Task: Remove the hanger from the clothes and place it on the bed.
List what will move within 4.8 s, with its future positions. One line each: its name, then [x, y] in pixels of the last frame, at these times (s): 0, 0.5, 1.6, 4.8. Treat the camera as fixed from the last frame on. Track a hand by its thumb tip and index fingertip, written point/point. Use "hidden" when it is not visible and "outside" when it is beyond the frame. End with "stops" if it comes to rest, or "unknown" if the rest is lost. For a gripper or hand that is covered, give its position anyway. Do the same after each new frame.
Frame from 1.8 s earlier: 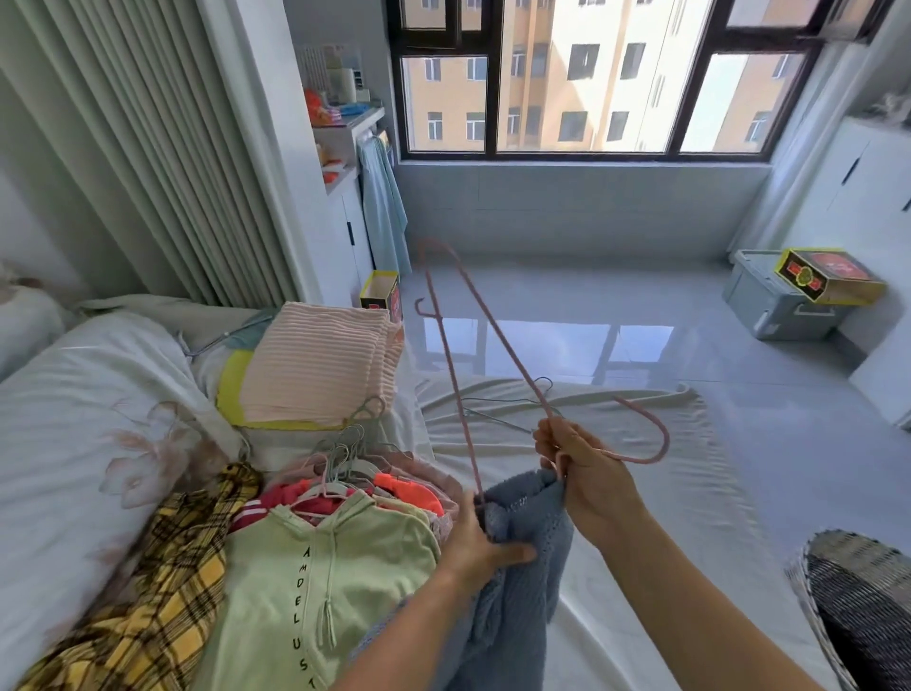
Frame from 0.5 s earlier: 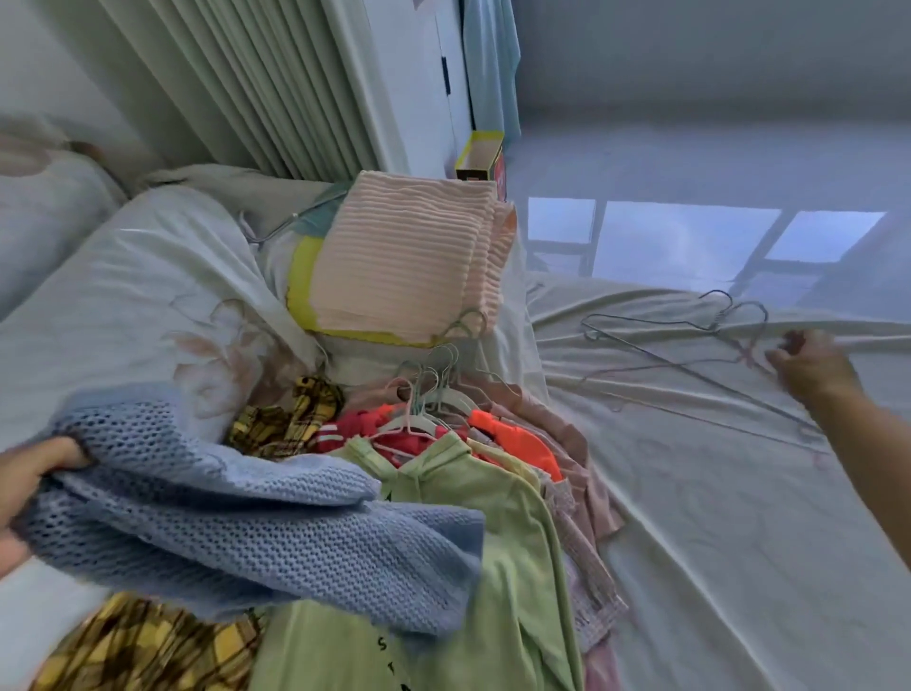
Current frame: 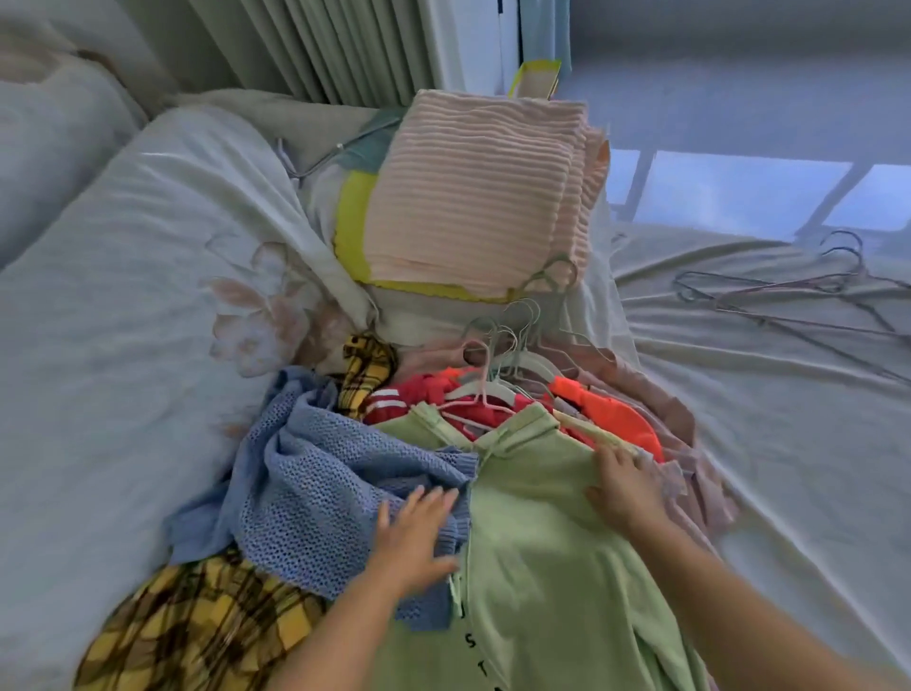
light green hoodie: [541, 570] [454, 654] hidden [170, 518]
pink wire hanger: [477, 409] [463, 441] outside [838, 329]
left hand: [460, 549]/[447, 481] [328, 619]/[306, 624] unknown
right hand: [589, 483]/[595, 446] [573, 524]/[618, 561] unknown

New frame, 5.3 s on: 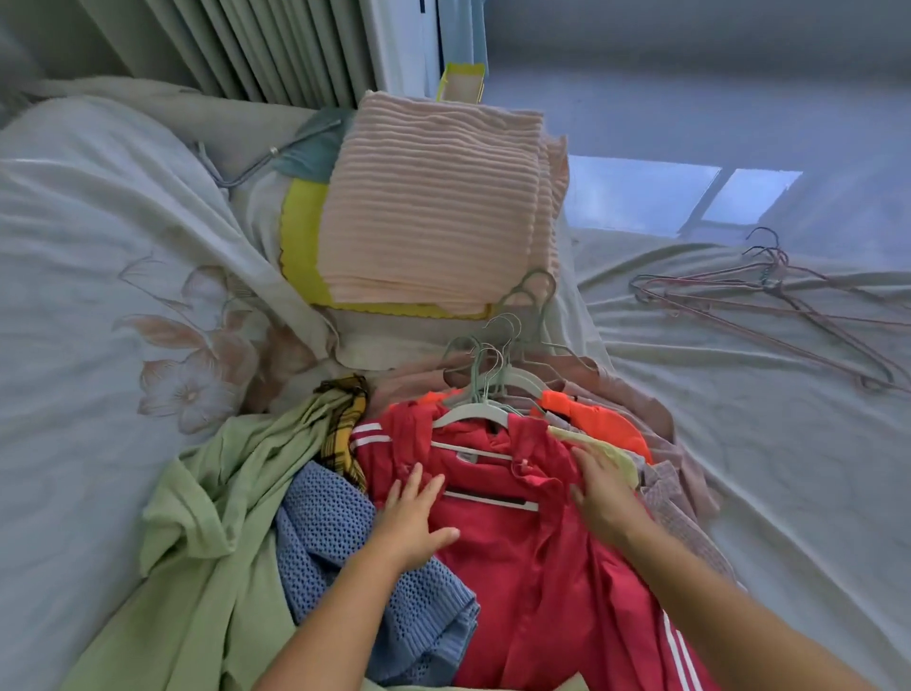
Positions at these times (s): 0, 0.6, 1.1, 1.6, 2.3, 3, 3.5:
red jacket with white stripes: [534, 570] [501, 547] [542, 575] outside hidden hidden hidden
white plastic hanger with dark grips: [477, 427] [477, 427] [496, 460] outside hidden hidden hidden
left hand: [458, 525]/[440, 466] [429, 541]/[410, 500] [428, 557]/[389, 522] outside/[660, 632] unknown
right hand: [571, 484]/[565, 444] [488, 443]/[511, 406] [548, 494]/[545, 468] outside unknown

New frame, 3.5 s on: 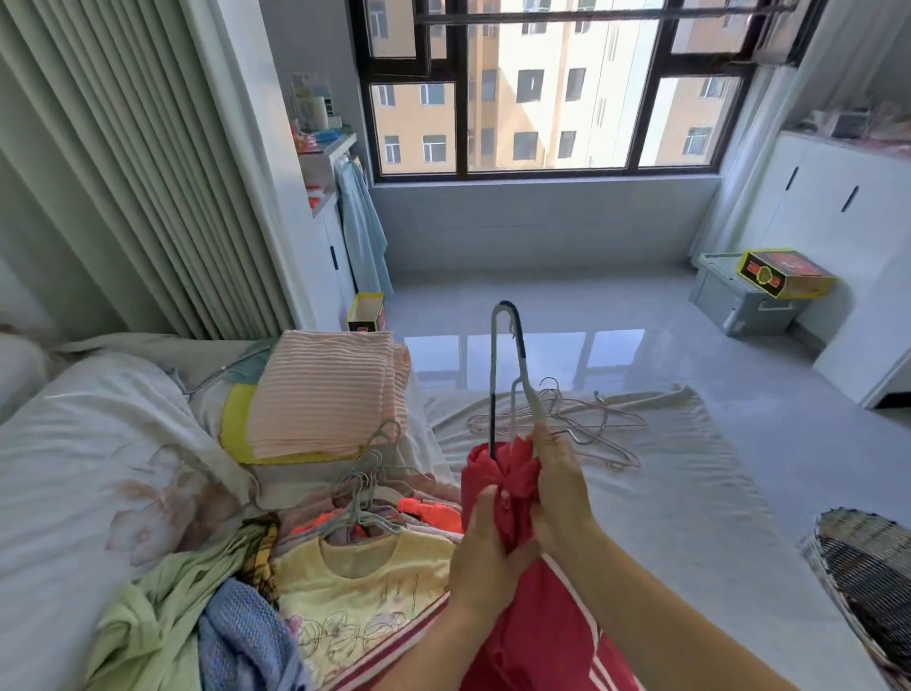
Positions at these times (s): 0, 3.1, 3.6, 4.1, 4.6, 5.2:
red jacket with white stripes: [527, 606] [164, 645] stops
white plastic hanger with dark grips: [515, 385] [535, 458] stops
yellow cartoon T-shirt: [363, 598] [367, 604] [401, 612] [427, 642] [422, 637] [418, 643]
green wire hanger: [359, 524] [381, 521] [462, 523] [495, 565] [480, 541] [442, 549]
left hand: [557, 541]/[509, 494] [263, 618]/[257, 617] [358, 497]/[343, 504] [398, 522]/[400, 523] [327, 520]/[320, 532] [339, 537]/[348, 534]
right hand: [534, 421]/[529, 444] [410, 515]/[406, 515] [511, 533]/[498, 528] [479, 564]/[484, 582] [487, 535]/[487, 552] [437, 550]/[437, 561]

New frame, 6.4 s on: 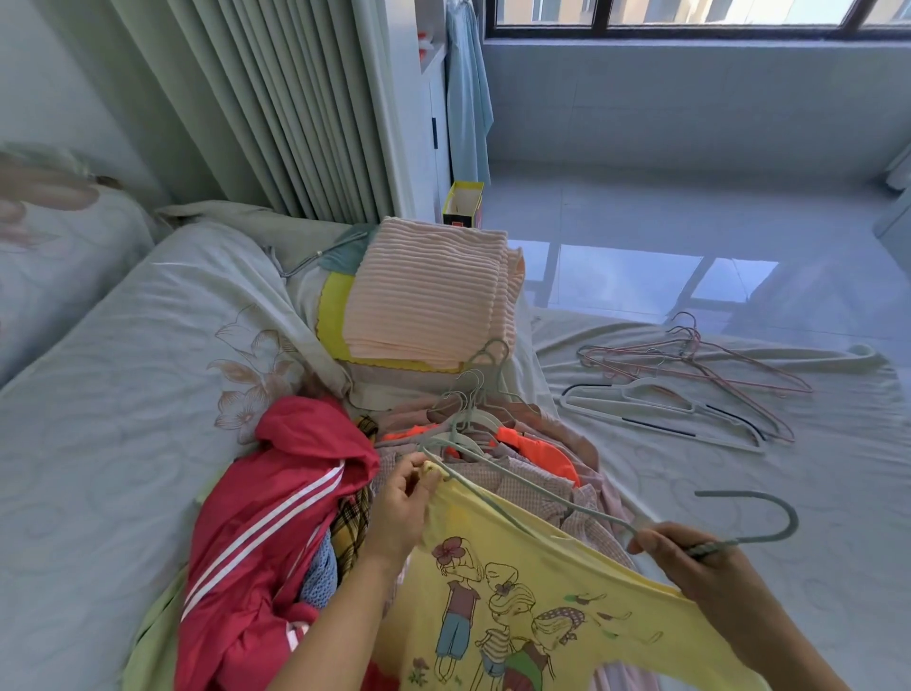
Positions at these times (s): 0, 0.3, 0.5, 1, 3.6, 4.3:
yellow cartoon T-shirt: [520, 606] [525, 606] [542, 619] [479, 612] [285, 476] [285, 476]
green wire hanger: [591, 516] [598, 521] [624, 528] [672, 419] [675, 439] [675, 439]
lilac checked blouse: [534, 496] [534, 496] [534, 496] [534, 496] [455, 568] [633, 675]
green wire hanger: hidden hidden hidden [451, 457] [446, 475] [882, 658]
left hand: [439, 469]/[442, 464] [434, 475]/[446, 487] [442, 488]/[463, 497] [475, 541]/[468, 551] [374, 607]/[363, 589] [558, 527]/[493, 511]
right hand: [638, 544]/[632, 565] [648, 540]/[642, 562] [693, 561]/[669, 571] [701, 455]/[684, 455] [500, 512]/[518, 532] [797, 574]/[764, 522]

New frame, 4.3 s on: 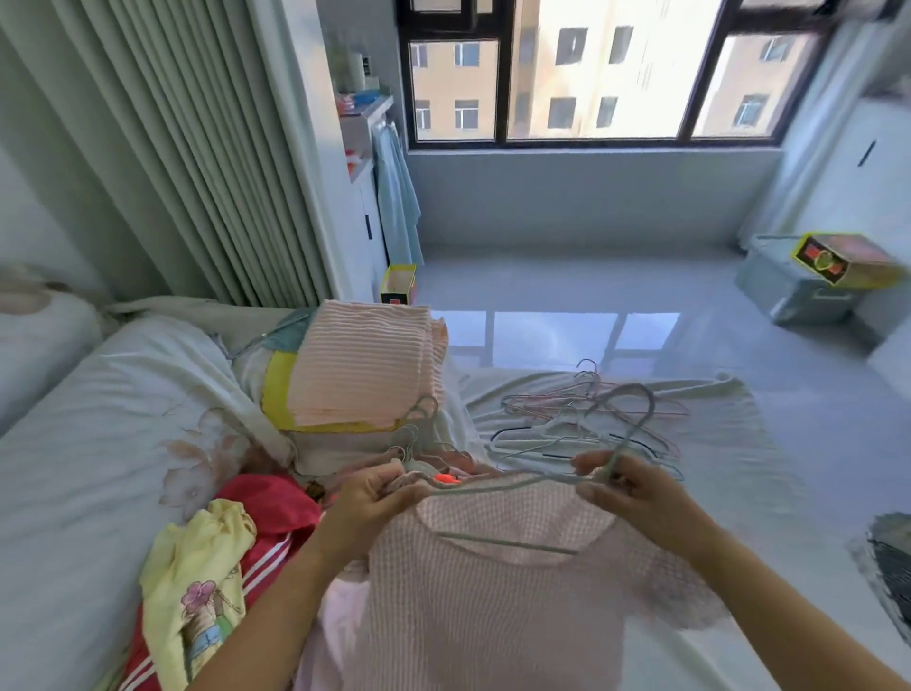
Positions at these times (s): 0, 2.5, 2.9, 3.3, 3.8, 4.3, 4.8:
green wire hanger: [592, 467] [592, 467] [592, 467] [592, 467] [578, 423] stops
lilac checked blouse: [498, 598] hidden [163, 623] stops
green wire hanger: [548, 492] hidden hidden [569, 443] [568, 432] [580, 430] [580, 430]
pale pink jacket: [335, 627] [335, 627] [335, 627] [335, 627] [401, 516] [401, 540] [416, 555]
white plastic hanger with dark grips: [391, 492] [391, 492] [391, 492] [391, 492] [391, 492] [408, 523] [434, 533]

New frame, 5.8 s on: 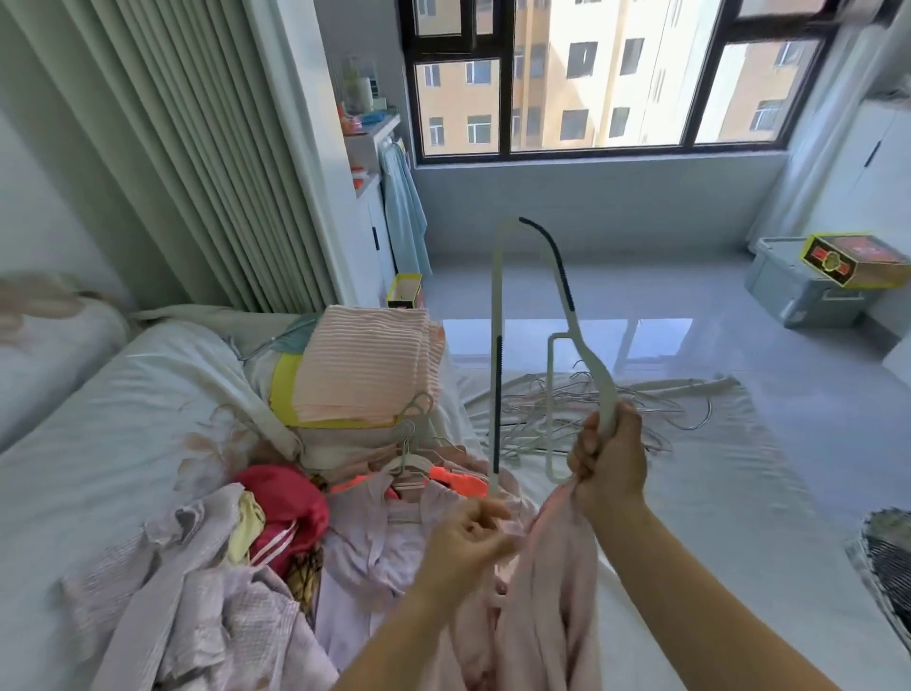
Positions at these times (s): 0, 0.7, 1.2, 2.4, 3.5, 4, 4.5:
pale pink jacket: [534, 606] [480, 607] [479, 615] [145, 639] [242, 600] stops
white plastic hanger with dark grips: [555, 363] [558, 410] [527, 359] [525, 511] hidden [563, 426] [563, 426]
lavender gray jacket: [384, 563] [384, 563] [384, 563] [384, 563] [384, 563] [413, 580] [431, 546]
green wire hanger: [406, 483] [406, 483] [406, 483] [406, 483] [406, 483] [407, 481] [424, 453]
left hand: [529, 545]/[511, 520] [483, 525]/[485, 521] [455, 559]/[428, 546] [93, 428]/[106, 448] [303, 598]/[294, 568] [332, 582]/[320, 586] [303, 584]/[300, 567]
right hand: [618, 401]/[592, 423] [599, 411]/[572, 431] [575, 389]/[540, 415] [518, 450]/[508, 475] unknown

